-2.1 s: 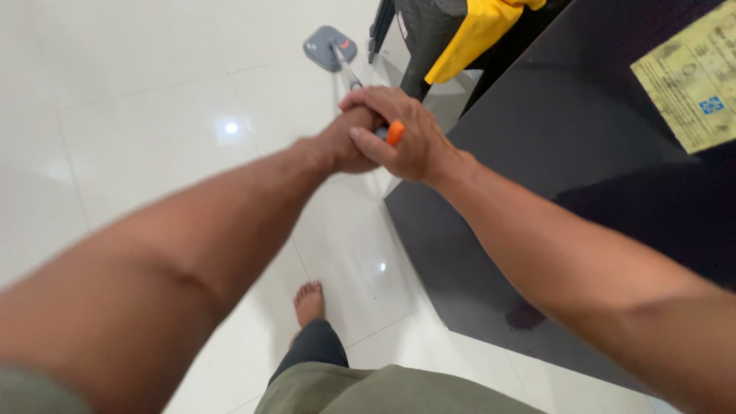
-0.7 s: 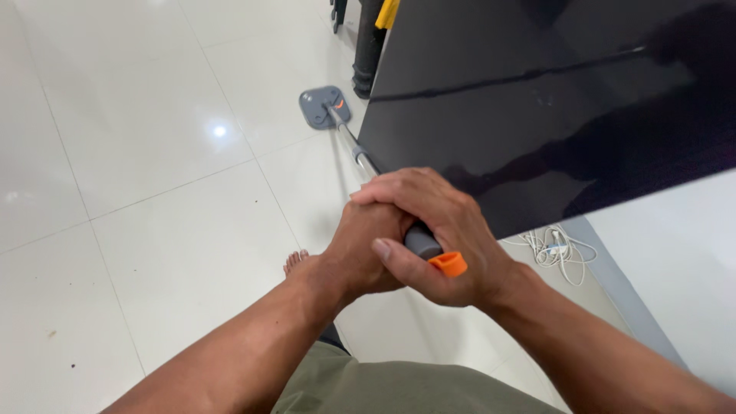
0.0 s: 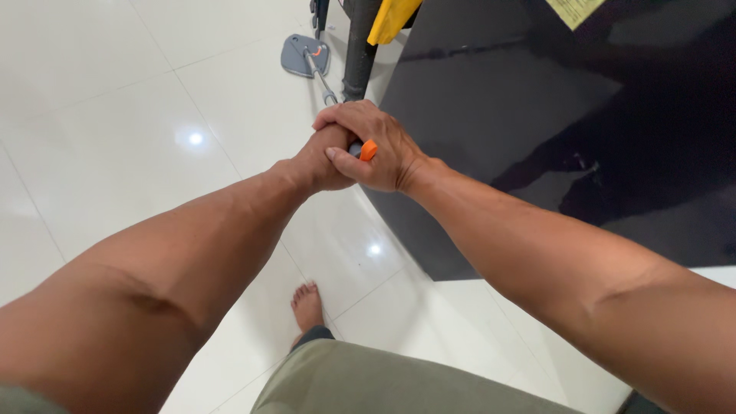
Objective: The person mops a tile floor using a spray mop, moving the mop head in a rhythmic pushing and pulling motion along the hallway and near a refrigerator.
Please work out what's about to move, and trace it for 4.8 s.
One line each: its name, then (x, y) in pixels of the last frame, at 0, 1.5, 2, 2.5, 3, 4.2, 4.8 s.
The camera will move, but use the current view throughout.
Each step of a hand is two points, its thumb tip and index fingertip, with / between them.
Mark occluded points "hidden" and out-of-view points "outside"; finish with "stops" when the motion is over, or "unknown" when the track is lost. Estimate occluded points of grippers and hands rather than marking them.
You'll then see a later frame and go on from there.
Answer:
gray flat mop with orange loop: (328, 94) (306, 90) (308, 91) (309, 91) (314, 82) (278, 118) (297, 85)
left hand: (373, 162)/(379, 147) (358, 152)/(361, 130) (361, 171)/(366, 157) (355, 188)/(369, 173) (365, 146)/(371, 133) (334, 157)/(348, 139) (351, 135)/(358, 118)
right hand: (338, 160)/(322, 129) (316, 147)/(305, 117) (308, 155)/(299, 123) (306, 162)/(298, 131) (325, 138)/(312, 108) (249, 186)/(252, 153) (286, 134)/(287, 112)

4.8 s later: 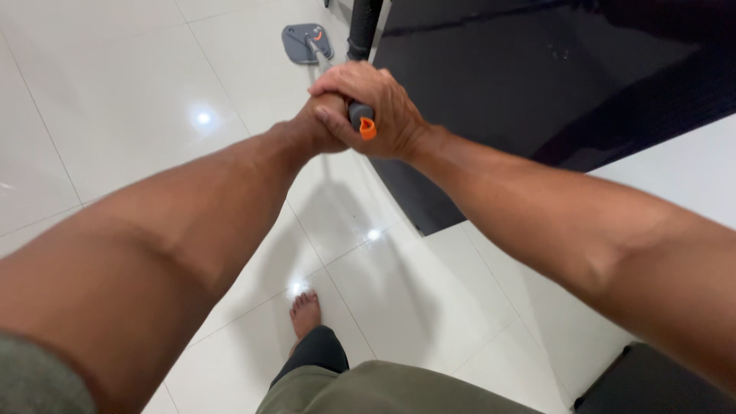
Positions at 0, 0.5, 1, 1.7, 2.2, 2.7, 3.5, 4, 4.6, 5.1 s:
gray flat mop with orange loop: (323, 62) (330, 80) (310, 98) (334, 92) (340, 98) (319, 95) (339, 88) (348, 88) (308, 99) (313, 110)
left hand: (376, 120)/(384, 102) (387, 156)/(387, 128) (379, 212)/(387, 173) (397, 153)/(405, 132) (391, 177)/(402, 153) (384, 194)/(395, 153) (387, 137)/(395, 123) (400, 153)/(403, 129) (400, 192)/(405, 166) (391, 171)/(389, 153)
right hand: (316, 111)/(316, 88) (328, 135)/(322, 110) (305, 184)/(292, 140) (358, 137)/(339, 113) (354, 158)/(335, 131) (334, 158)/(315, 124) (347, 137)/(328, 119) (359, 143)/(341, 122) (343, 177)/(316, 146) (341, 176)/(318, 150)

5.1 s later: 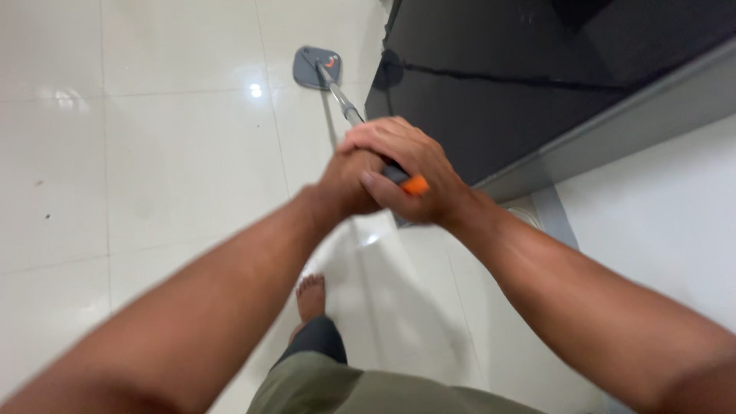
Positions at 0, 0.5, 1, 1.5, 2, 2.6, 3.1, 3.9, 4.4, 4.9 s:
gray flat mop with orange loop: (348, 110) (351, 103) (347, 114) (321, 112) (317, 119) (321, 128) (318, 130) (298, 121) (299, 124) (294, 129)
left hand: (409, 184)/(411, 166) (391, 167)/(393, 148) (407, 187)/(419, 159) (389, 207)/(395, 185) (372, 187)/(382, 152) (382, 194)/(392, 177) (400, 214)/(400, 171) (360, 182)/(366, 155) (364, 196)/(368, 165) (368, 213)/(373, 177)
right hand: (369, 180)/(350, 151) (379, 168)/(354, 140) (370, 182)/(347, 150) (349, 186)/(319, 152) (336, 185)/(312, 157) (348, 192)/(323, 163) (344, 192)/(313, 161) (321, 186)/(296, 153) (325, 190)/(300, 159) (318, 195)/(291, 158)

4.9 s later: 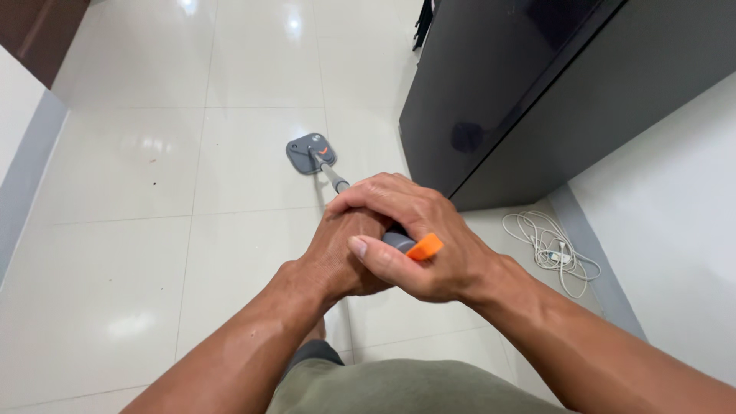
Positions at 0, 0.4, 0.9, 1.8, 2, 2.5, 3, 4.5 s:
gray flat mop with orange loop: (339, 184) (336, 179) (343, 180) (342, 172) (338, 180) (332, 168) (324, 170) (330, 172)
left hand: (404, 255)/(409, 220) (392, 276)/(401, 257) (386, 240)/(389, 208) (391, 241)/(393, 207) (395, 263)/(396, 235) (394, 266)/(402, 240) (367, 215)/(372, 190) (404, 262)/(402, 240)
right hand: (366, 251)/(339, 215) (362, 277)/(336, 227) (361, 254)/(339, 221) (359, 248)/(336, 207) (361, 258)/(333, 215) (353, 275)/(327, 239) (351, 246)/(325, 216) (357, 275)/(328, 230)

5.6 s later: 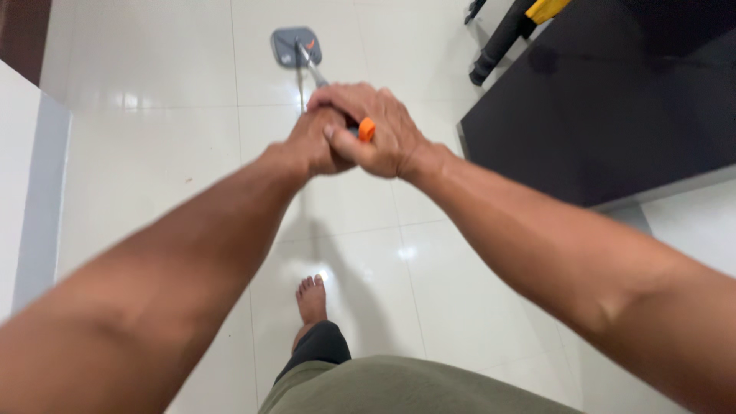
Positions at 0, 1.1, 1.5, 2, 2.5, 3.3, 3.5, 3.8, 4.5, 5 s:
gray flat mop with orange loop: (320, 80) (314, 92) (299, 98) (305, 98) (317, 93) (313, 99) (298, 99) (297, 101) (301, 88) (310, 89)
left hand: (365, 150)/(361, 130) (383, 189)/(385, 163) (358, 160)/(368, 137) (356, 163)/(356, 140) (371, 162)/(371, 141) (366, 169)/(366, 145) (352, 151)/(364, 137) (348, 160)/(354, 144) (353, 169)/(352, 149) (363, 205)/(358, 164)
right hand: (335, 135)/(315, 106) (338, 184)/(312, 147) (321, 162)/(300, 129) (324, 159)/(302, 129) (330, 156)/(306, 125) (328, 164)/(307, 135) (316, 158)/(298, 129) (316, 164)/(297, 135) (299, 172)/(291, 118) (318, 184)/(294, 159)

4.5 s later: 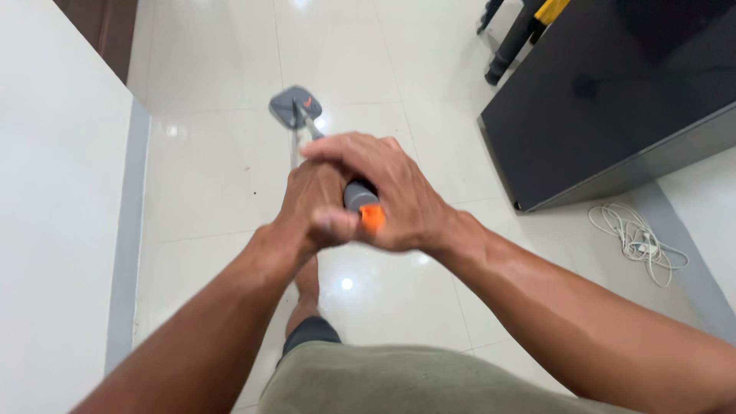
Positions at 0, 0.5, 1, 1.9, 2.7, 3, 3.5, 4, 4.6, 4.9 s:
gray flat mop with orange loop: (315, 132) (323, 132) (301, 132) (313, 146) (311, 136) (302, 168) (288, 166) (315, 152) (300, 149) (292, 166)
left hand: (371, 206)/(368, 185) (383, 241)/(374, 199) (357, 183)/(358, 155) (370, 201)/(358, 183) (383, 219)/(376, 199) (363, 210)/(359, 179) (356, 213)/(352, 187) (376, 220)/(371, 204) (377, 235)/(370, 205) (350, 219)/(349, 193)
right hand: (321, 225)/(307, 165) (342, 235)/(313, 207) (320, 197)/(297, 169) (327, 216)/(304, 184) (337, 221)/(310, 187) (331, 237)/(305, 203) (322, 233)/(295, 199) (336, 230)/(302, 191) (329, 255)/(292, 211) (316, 250)/(289, 212)

